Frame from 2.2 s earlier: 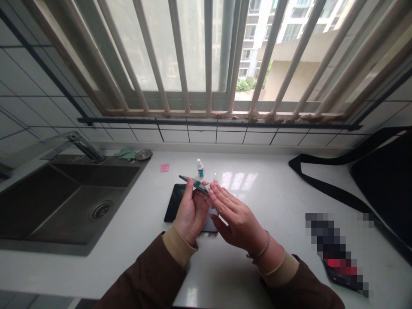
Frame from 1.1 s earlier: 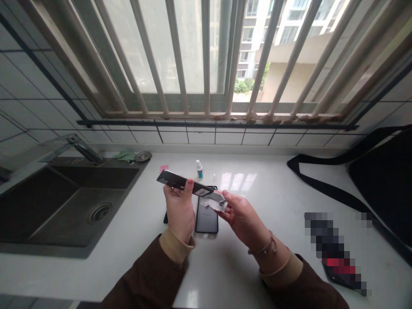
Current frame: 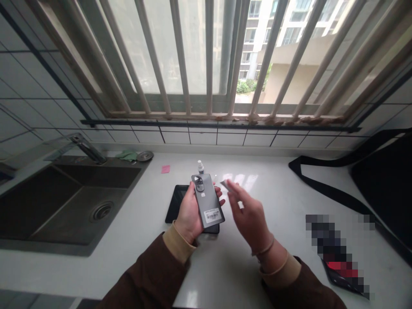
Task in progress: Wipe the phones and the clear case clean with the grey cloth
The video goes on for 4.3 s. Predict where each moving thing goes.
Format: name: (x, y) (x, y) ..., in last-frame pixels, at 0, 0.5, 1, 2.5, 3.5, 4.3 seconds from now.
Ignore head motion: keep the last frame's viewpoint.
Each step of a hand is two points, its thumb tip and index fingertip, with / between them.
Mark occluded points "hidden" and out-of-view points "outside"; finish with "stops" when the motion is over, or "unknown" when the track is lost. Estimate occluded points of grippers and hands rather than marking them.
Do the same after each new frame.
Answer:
grey smartphone with barcode sticker: (207, 199) (203, 196) (210, 199) (195, 198) (211, 204) (214, 206)
small grey cloth: (226, 185) (206, 203) (212, 191) (205, 206) (218, 184) hidden
left hand: (195, 181)/(214, 182) (192, 180)/(210, 182) (203, 183)/(218, 185) (184, 185)/(203, 183) (202, 183)/(221, 182) (203, 184)/(228, 192)
right hand: (230, 196)/(226, 180) (200, 251)/(193, 214) (203, 228)/(199, 197) (205, 236)/(195, 217) (218, 207)/(214, 187) unknown

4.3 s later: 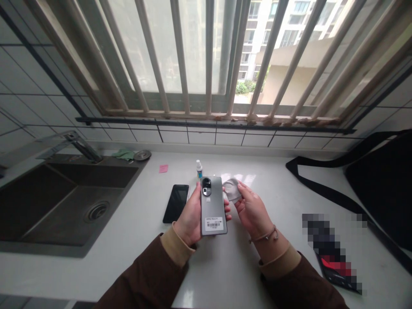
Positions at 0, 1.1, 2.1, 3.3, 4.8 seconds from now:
grey smartphone with barcode sticker: (212, 206) (208, 203) (205, 200) (206, 202) (195, 194)
small grey cloth: hidden (228, 194) (224, 191) (225, 195) (201, 207)
left hand: (202, 184)/(226, 192) (202, 182)/(221, 189) (197, 180)/(217, 184) (205, 184)/(220, 186) (181, 183)/(204, 182)

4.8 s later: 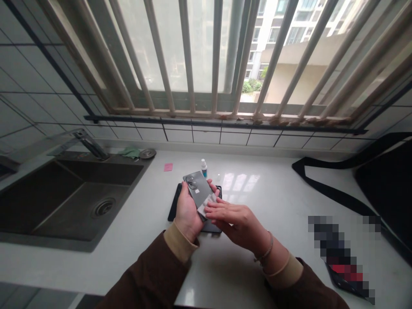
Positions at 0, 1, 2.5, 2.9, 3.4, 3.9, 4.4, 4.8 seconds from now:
grey smartphone with barcode sticker: (200, 193) (203, 195) (225, 203) (226, 202) (225, 202) (225, 204) (232, 212) (227, 220)
small grey cloth: (207, 206) (234, 185) stops
black phone case: (212, 226) (212, 226) (213, 210) (221, 229) (215, 190) (216, 210) (230, 240) hidden
left hand: (186, 182)/(209, 181) (194, 174)/(209, 181) (206, 200)/(210, 196) (222, 200)/(223, 196) (221, 193)/(224, 189) (223, 191)/(227, 188) (229, 195)/(233, 195) (219, 188)/(222, 202)
right hand: (215, 222)/(203, 217) (242, 178)/(241, 176) (229, 189)/(230, 184) (230, 189)/(232, 182) (231, 191)/(231, 182) (231, 190)/(231, 185) (245, 182)/(230, 195) (234, 188)/(231, 206)

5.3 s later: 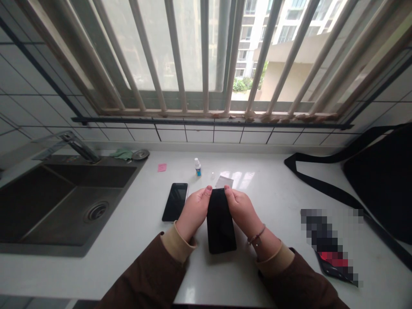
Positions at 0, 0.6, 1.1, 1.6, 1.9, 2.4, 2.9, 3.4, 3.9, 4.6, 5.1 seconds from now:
grey smartphone with barcode sticker: (221, 221) (197, 190) (199, 193) (201, 200) (212, 215) (219, 216) (218, 218) (219, 224) stops
black smartphone in clear case: (175, 202) (175, 202) (175, 202) (175, 202) (175, 202) (181, 191) (182, 196) (208, 201) (210, 214) (213, 204) (206, 190)
left hand: (213, 187)/(217, 200) (172, 174)/(183, 179) (174, 175)/(185, 180) (181, 175)/(192, 181) (208, 184)/(206, 200) (189, 187)/(174, 180) (186, 192)/(175, 185) (217, 201)/(213, 187) (204, 180)/(209, 191) (198, 178)/(199, 192) (188, 175)/(189, 184)
right hand: (225, 186)/(226, 204) (218, 192)/(215, 217) (219, 191)/(223, 214) (213, 201)/(206, 208) (220, 189)/(220, 204) (222, 188)/(225, 204) (222, 196)/(223, 195) (216, 191)/(215, 204) (221, 190)/(221, 203) (220, 188)/(213, 210) (229, 185)/(227, 213)

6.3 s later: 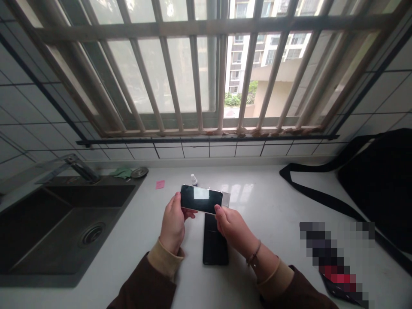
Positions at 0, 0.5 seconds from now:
left hand: (181, 192)/(188, 200) (190, 193)/(187, 195)
right hand: (217, 204)/(220, 227) (210, 213)/(212, 225)

